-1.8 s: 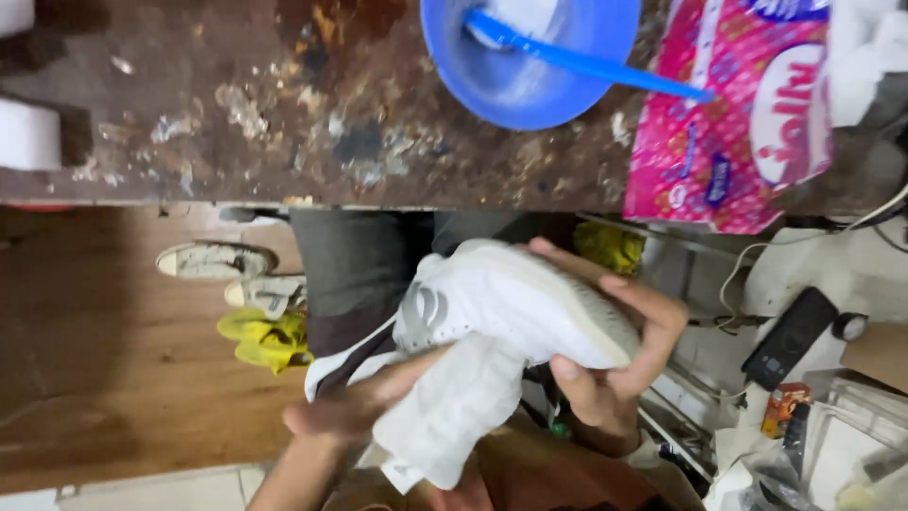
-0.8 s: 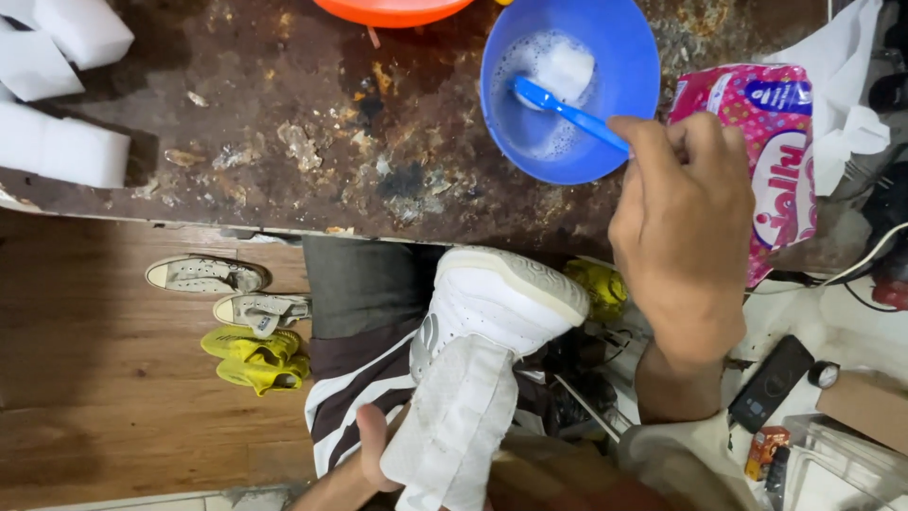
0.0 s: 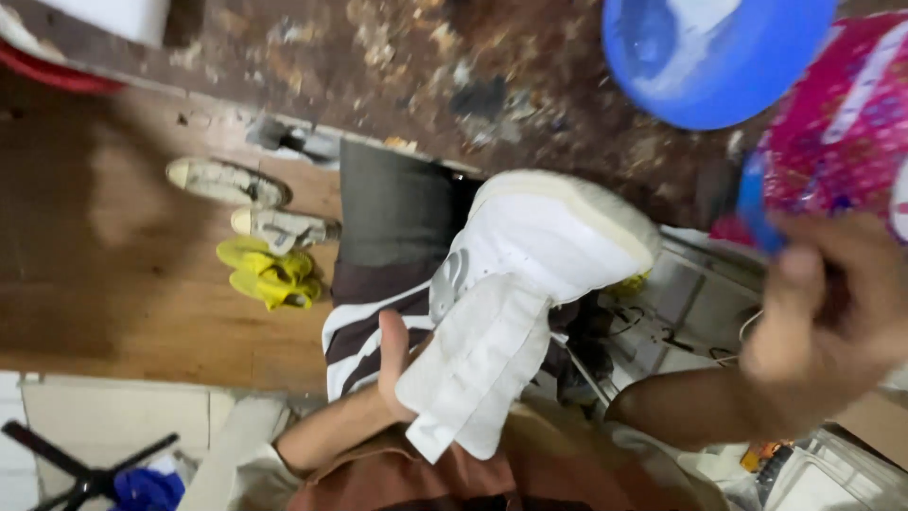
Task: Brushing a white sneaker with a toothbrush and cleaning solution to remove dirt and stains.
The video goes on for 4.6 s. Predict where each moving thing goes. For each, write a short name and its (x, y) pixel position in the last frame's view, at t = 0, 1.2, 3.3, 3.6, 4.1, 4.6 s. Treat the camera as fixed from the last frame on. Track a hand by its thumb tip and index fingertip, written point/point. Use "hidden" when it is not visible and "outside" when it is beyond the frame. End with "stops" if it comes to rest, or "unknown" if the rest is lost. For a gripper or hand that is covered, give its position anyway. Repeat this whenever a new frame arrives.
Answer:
white sneaker with grey logo: (511, 291) (546, 297) (586, 279) (587, 284) (587, 284) (597, 278)
blue toothbrush: (766, 230) (647, 340) (683, 312) (644, 324) (655, 319) (615, 351)
left hand: (419, 330)/(524, 336) (482, 340)/(519, 348) (500, 335)/(486, 375) (509, 339)/(487, 374) (504, 342)/(480, 372) (511, 376)/(504, 346)
right hand: (792, 252)/(775, 219) (719, 305)/(705, 335) (769, 274)/(769, 305) (720, 285)/(705, 286) (724, 275)/(724, 303) (664, 325)/(681, 359)

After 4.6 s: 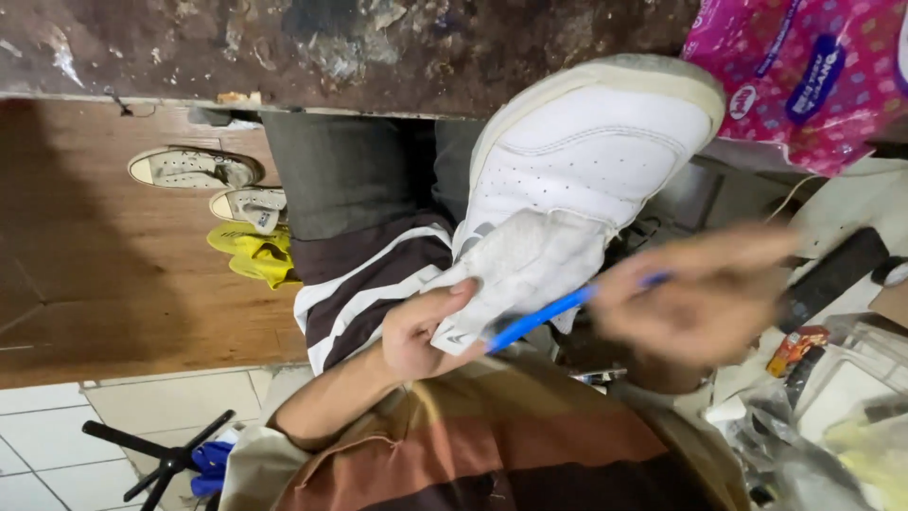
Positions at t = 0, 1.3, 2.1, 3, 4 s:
white sneaker with grey logo: (560, 206) (557, 204) (544, 218) (557, 203) (565, 203)
blue toothbrush: (582, 295) (721, 249) outside (613, 296) (623, 280)
left hand: (474, 335)/(458, 305) (467, 297)/(457, 352) (456, 287)/(549, 255) (451, 283)/(435, 319) (465, 302)/(452, 344)
right hand: (639, 257)/(662, 295) (843, 191)/(843, 240) outside (683, 271)/(694, 277) (588, 302)/(610, 307)

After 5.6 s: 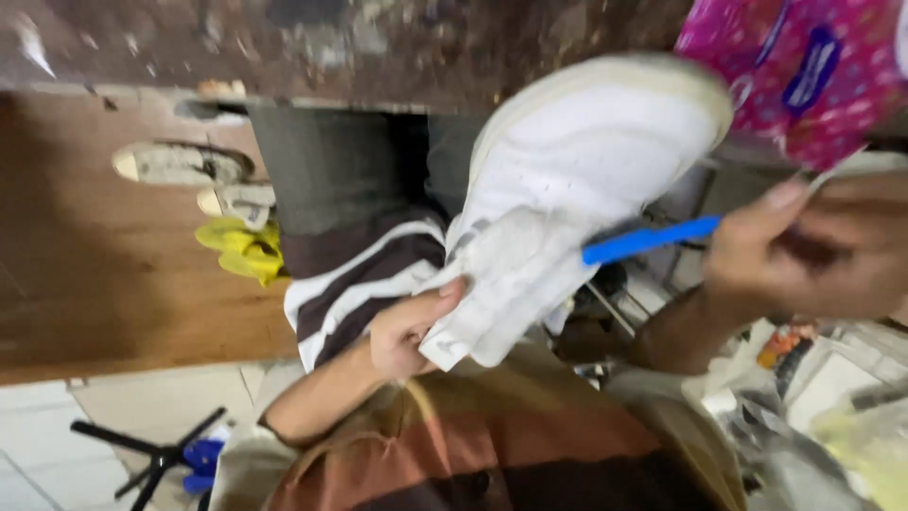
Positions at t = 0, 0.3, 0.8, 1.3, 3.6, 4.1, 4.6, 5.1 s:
white sneaker with grey logo: (559, 206) (563, 186) (572, 187) (560, 200) (561, 202) (560, 189) (571, 181) (560, 204)
blue toothbrush: (688, 230) (612, 264) (583, 292) (586, 287) (657, 253) (682, 227) (661, 227) (606, 264)
left hand: (459, 297)/(438, 333) (462, 288)/(438, 327) (468, 278)/(520, 291) (463, 302)/(455, 339) (460, 283)/(486, 320) (460, 272)/(529, 280) (456, 261)/(511, 286) (452, 261)/(503, 294)
right hand: (793, 193)/(879, 247) (651, 263)/(681, 259) (640, 273)/(651, 283) (699, 242)/(719, 276) (689, 233)/(800, 248) (778, 224)/(799, 253) (748, 191)/(749, 227) (680, 226)/(682, 218)

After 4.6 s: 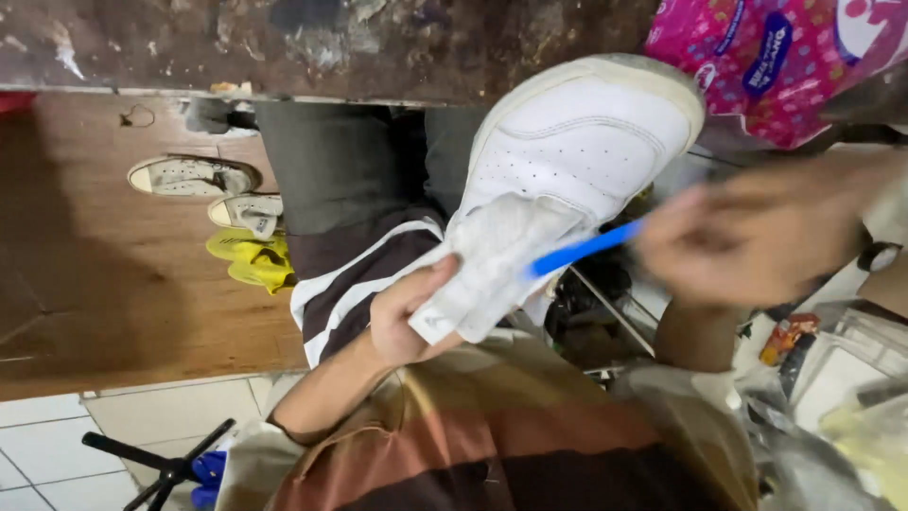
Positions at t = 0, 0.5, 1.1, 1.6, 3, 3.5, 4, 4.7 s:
white sneaker with grey logo: (548, 196) (539, 217) (541, 203) (541, 205) (546, 201) (543, 213) stops
blue toothbrush: (627, 231) (581, 266) (665, 204) (639, 228) (600, 257) (573, 280) (540, 291) (530, 315)
left hand: (449, 272)/(499, 292) (445, 272)/(491, 300) (443, 270)/(489, 284) (443, 266)/(507, 258) (464, 273)/(534, 265) (451, 273)/(528, 245) (447, 266)/(526, 237) (447, 267)/(485, 309)
right hand: (695, 194)/(706, 228) (643, 229)/(645, 222) (703, 206)/(691, 202) (715, 197)/(729, 213) (646, 230)/(667, 264) (738, 207)/(740, 232) (740, 193)/(689, 237) (627, 259)/(677, 249)

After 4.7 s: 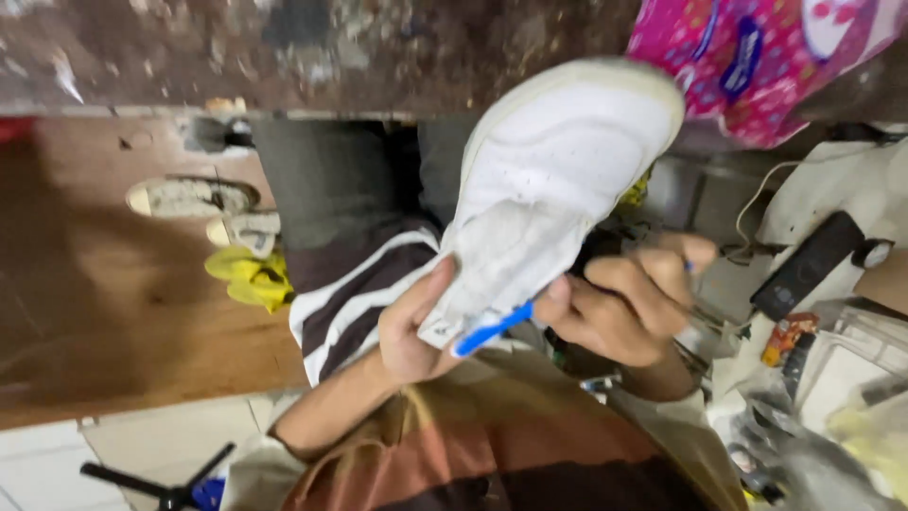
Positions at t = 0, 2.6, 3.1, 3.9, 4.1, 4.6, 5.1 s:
white sneaker with grey logo: (536, 202) (539, 195) (541, 193) (532, 208) (532, 203) (521, 219) (516, 221)
blue toothbrush: (531, 308) (560, 297) (558, 284) (608, 240) (579, 265) outside outside
left hand: (446, 262)/(485, 303) (445, 257)/(519, 237) (446, 252)/(532, 233) (480, 317)/(531, 291) (474, 314)/(521, 270) (465, 294)/(505, 230) (461, 293)/(516, 227)
right hand: (627, 250)/(678, 238) (685, 275)/(700, 289) (688, 221)/(672, 243) (675, 196)/(666, 235) (669, 204)/(657, 235) outside outside

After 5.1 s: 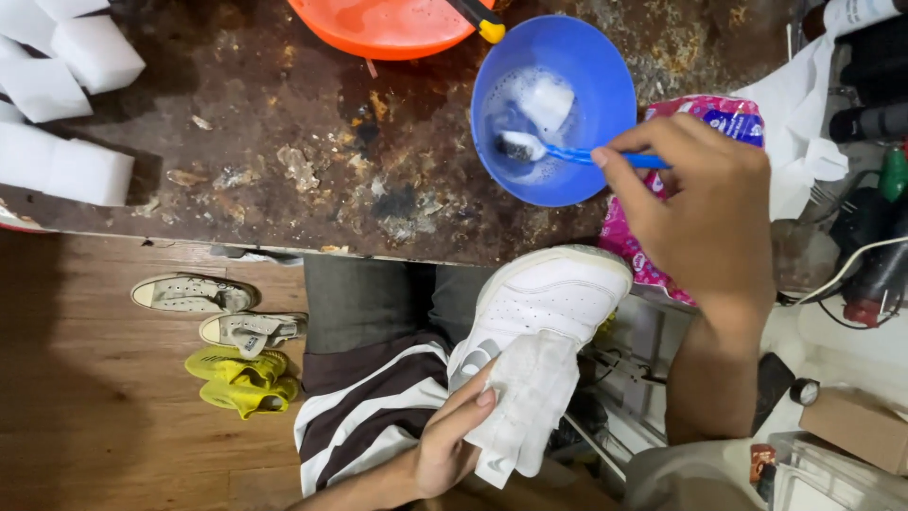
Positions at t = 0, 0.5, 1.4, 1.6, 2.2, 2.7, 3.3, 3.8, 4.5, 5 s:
white sneaker with grey logo: (531, 343) (529, 342) (537, 334) (538, 333) (537, 334) (537, 333) (536, 329) (538, 329) (537, 329) (534, 323)
blue toothbrush: (585, 156) (699, 279) (550, 399) (601, 350) (565, 395) (557, 419) (597, 399) (575, 399) (558, 411) (538, 418)
left hand: (492, 395)/(528, 348) (496, 431)/(513, 356) (469, 406)/(513, 411) (473, 414)/(505, 430) (495, 452)/(512, 370) (477, 440)/(484, 427) (474, 425)/(489, 424) (473, 445)/(472, 418) (455, 437)/(466, 417) (465, 432)/(465, 408)
right hand: (599, 150)/(610, 156) (739, 262)/(718, 271) (591, 362)/(603, 374) (587, 364)/(601, 376) (618, 359)/(629, 363) (583, 392)/(585, 386) (592, 418)/(608, 392) (606, 368)/(623, 377) (605, 389)/(607, 383) (649, 384)/(695, 379)

